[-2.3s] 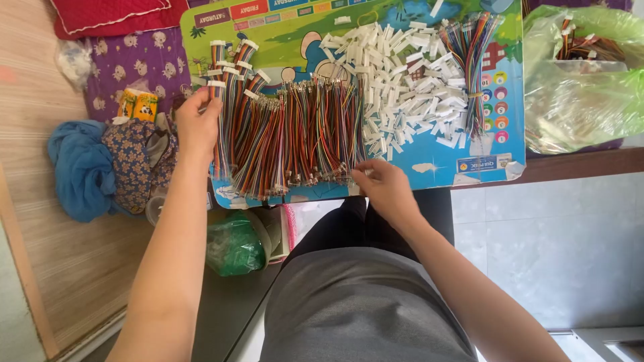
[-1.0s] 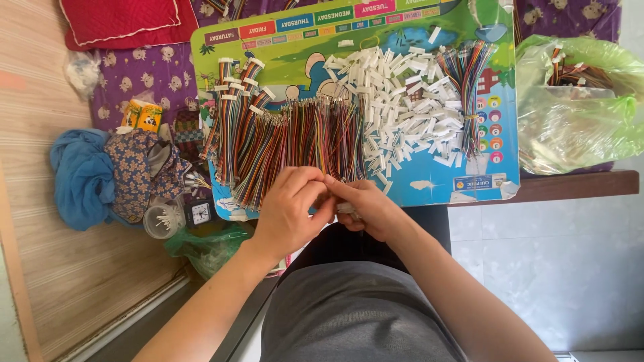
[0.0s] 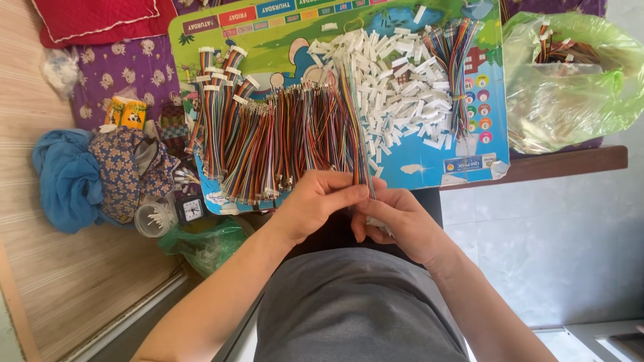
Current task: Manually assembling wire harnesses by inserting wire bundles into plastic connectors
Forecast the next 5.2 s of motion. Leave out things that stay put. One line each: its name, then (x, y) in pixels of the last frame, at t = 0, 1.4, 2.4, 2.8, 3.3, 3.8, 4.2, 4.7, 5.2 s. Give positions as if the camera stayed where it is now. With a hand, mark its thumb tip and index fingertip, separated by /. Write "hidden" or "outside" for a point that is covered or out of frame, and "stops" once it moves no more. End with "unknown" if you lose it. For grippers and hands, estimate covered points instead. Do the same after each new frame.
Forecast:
multicolored wire ribbon: (355, 136) (358, 221) (348, 215) (355, 174) (353, 212) (344, 198) (331, 196) (344, 197) (334, 200)
white plastic connector: hidden hidden hidden hidden hidden hidden (377, 168) (381, 188) (391, 186)
handful of white connectors: (376, 223) hidden hidden (414, 181) (399, 176) (397, 179) (400, 191) (404, 208) (414, 206)
left hand: (370, 193)/(376, 205) (394, 194)/(393, 197) (400, 179)/(398, 184) (386, 163)/(387, 170) (383, 191)/(388, 191) (376, 170)/(383, 171) (365, 171)/(369, 176) (382, 204)/(383, 207) (379, 198)/(375, 204)
right hand: (359, 202)/(350, 224) (400, 164)/(395, 185) (392, 151)/(385, 160) (416, 160)/(390, 138) (395, 155)/(381, 140) (391, 159)/(381, 143) (381, 176)/(373, 163) (380, 191)/(375, 180) (400, 193)/(391, 184)

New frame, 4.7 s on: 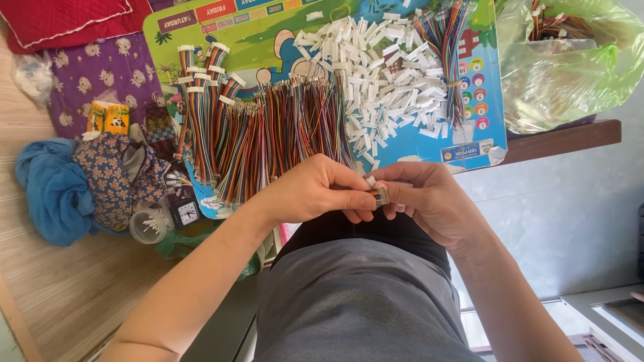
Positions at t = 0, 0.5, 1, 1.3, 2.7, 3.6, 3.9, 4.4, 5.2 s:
multicolored wire ribbon: (337, 201) (326, 205) (330, 205) (331, 207) (309, 190) (321, 189) (316, 189) (302, 183) (321, 183)
handful of white connectors: (399, 206) (410, 202) (410, 206) (413, 212) (407, 191) (414, 183) (408, 185) (404, 185) (401, 179)
left hand: (377, 206)/(378, 208) (373, 200)/(370, 206) (373, 204)/(372, 204) (371, 207)/(372, 209) (366, 191)/(366, 204) (364, 189)/(367, 198) (364, 190)/(366, 206) (365, 178)/(361, 197) (363, 177)/(355, 189)
right hand: (375, 190)/(368, 178) (395, 190)/(385, 182) (392, 194)/(385, 184) (390, 197)/(381, 188) (374, 194)/(374, 185) (382, 188)/(380, 181) (377, 188)/(376, 182) (375, 187)/(372, 183) (371, 175)/(372, 172)

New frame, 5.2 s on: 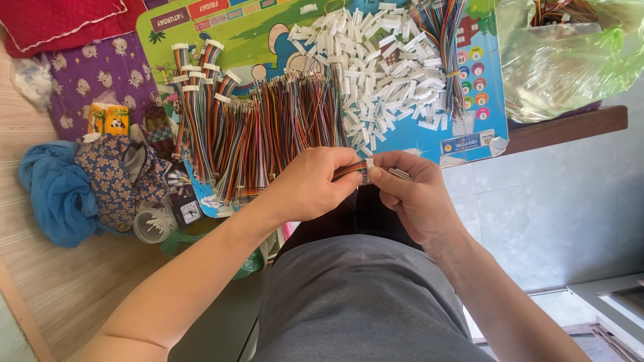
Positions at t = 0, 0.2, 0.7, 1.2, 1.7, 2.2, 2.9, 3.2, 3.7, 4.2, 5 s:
multicolored wire ribbon: (317, 181) (325, 186) (324, 203) (326, 195) (193, 126) hidden hidden hidden hidden hidden hidden
multicolored wire ribbon: hidden hidden hidden hidden hidden (310, 142) (359, 102) (342, 136) (344, 202) (353, 221) (348, 216)
white plastic connector: (368, 170) (373, 170) (377, 182) (371, 184) (187, 73) hidden hidden hidden hidden hidden hidden
left hand: (360, 174)/(352, 186) (357, 160)/(358, 180) (363, 174)/(358, 186) (364, 178)/(353, 185) (208, 93)/(191, 78) (313, 153)/(308, 162) (368, 177)/(372, 166) (364, 168)/(371, 170) (364, 150)/(370, 159) (387, 192)/(385, 198) (385, 189)/(383, 194)
right hand: (368, 171)/(369, 168) (376, 172)/(374, 170) (377, 184)/(373, 177) (373, 188)/(367, 183) (376, 164)/(369, 174) (332, 172)/(327, 182) (354, 185)/(349, 193) (349, 208)/(349, 215) (370, 222)/(365, 223) (385, 165)/(381, 184) (396, 165)/(388, 178)

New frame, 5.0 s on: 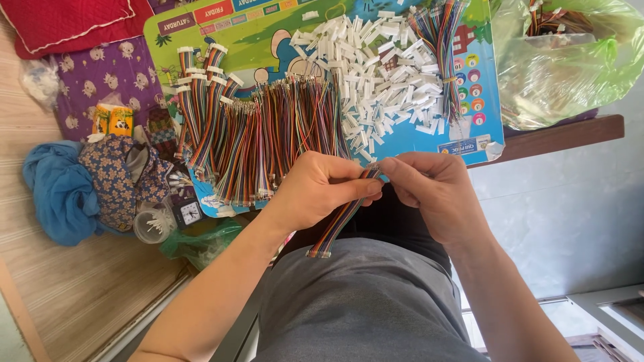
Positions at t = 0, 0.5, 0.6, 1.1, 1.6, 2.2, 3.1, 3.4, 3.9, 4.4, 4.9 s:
multicolored wire ribbon: (343, 214) (347, 226) (348, 223) (345, 221) (338, 210) (327, 203) (327, 211) (323, 217) (323, 215) (320, 211) (322, 205)
white plastic connector: hidden hidden hidden hidden hidden (378, 172) (368, 191) stops
handful of white connectors: hidden hidden hidden hidden hidden (401, 189) (404, 216) (408, 212) (409, 212) (404, 191) (404, 193)
left hand: (379, 188)/(377, 192) (382, 194)/(381, 194) (381, 193)/(381, 195) (382, 187)/(382, 189) (377, 174)/(380, 183) (365, 186)/(366, 195) (370, 209)/(371, 214) (365, 213)/(363, 220) (363, 210)/(363, 216) stops
right hand: (390, 166)/(383, 178) (369, 165)/(361, 174) (385, 150)/(363, 175) (365, 158)/(365, 168) (370, 146)/(363, 158) (384, 180)/(373, 157) (373, 201)/(365, 183) (383, 200)/(372, 187) (382, 204)/(373, 186) (377, 202)/(369, 187) (375, 202)/(370, 190)

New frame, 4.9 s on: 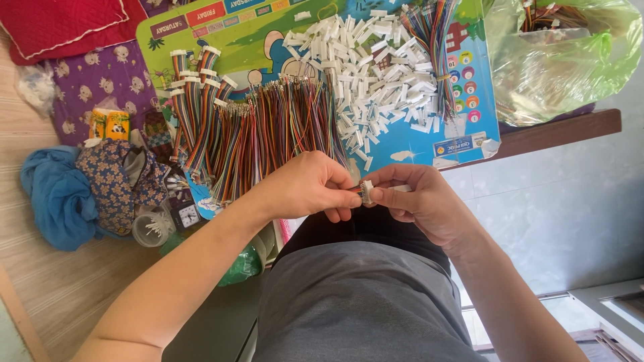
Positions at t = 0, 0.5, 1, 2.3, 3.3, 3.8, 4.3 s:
multicolored wire ribbon: (317, 202) (318, 203) (316, 200) (286, 194) (292, 191) (295, 165) (291, 167)
white plastic connector: (367, 191) (366, 189) (364, 186) (356, 191) (356, 184) (365, 174) (359, 177)
handful of white connectors: (399, 188) (397, 189) (394, 188) (385, 191) (382, 187) hidden hidden
left hand: (355, 204)/(357, 211) (353, 196)/(357, 204) (358, 193)/(360, 203) (342, 192)/(342, 208) (343, 187)/(341, 201) (349, 179)/(337, 182) (347, 182)/(334, 187)
right hand: (370, 198)/(365, 187) (368, 195)/(365, 188) (365, 193)/(363, 187) (354, 195)/(353, 189) (356, 190)/(356, 184) (365, 178)/(361, 174) (360, 180)/(357, 174)

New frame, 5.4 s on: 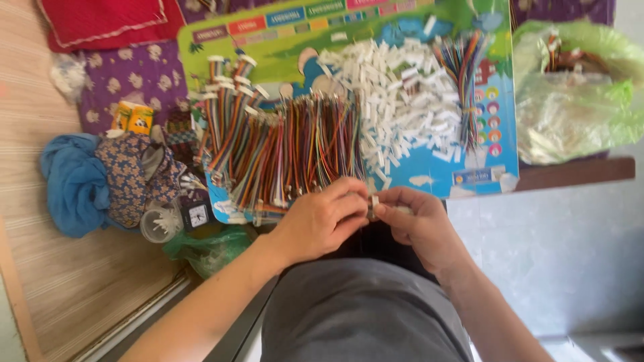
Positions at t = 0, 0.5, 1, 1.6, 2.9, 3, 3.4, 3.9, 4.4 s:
multicolored wire ribbon: (314, 209) (210, 134) hidden hidden hidden hidden hidden hidden hidden
white plastic connector: (374, 206) (203, 89) hidden hidden hidden hidden hidden hidden hidden
bunch of wire harnesses with white connectors: (226, 119) (226, 119) (217, 111) (220, 100) (203, 95) (212, 88) (234, 85) (204, 48) outside
left hand: (367, 219)/(362, 215) (224, 121)/(199, 94) (224, 133)/(185, 94) (232, 131)/(194, 76) (223, 119)/(202, 109) (230, 114)/(211, 108) (245, 119)/(226, 108) (223, 90)/(212, 72) outside
right hand: (377, 211)/(374, 205) (415, 190)/(402, 192) (409, 196)/(398, 198) (405, 189)/(394, 191) (240, 159)/(227, 138) (254, 162)/(249, 142) (256, 154)/(256, 138) (405, 149)/(401, 144) (426, 157)/(424, 152)

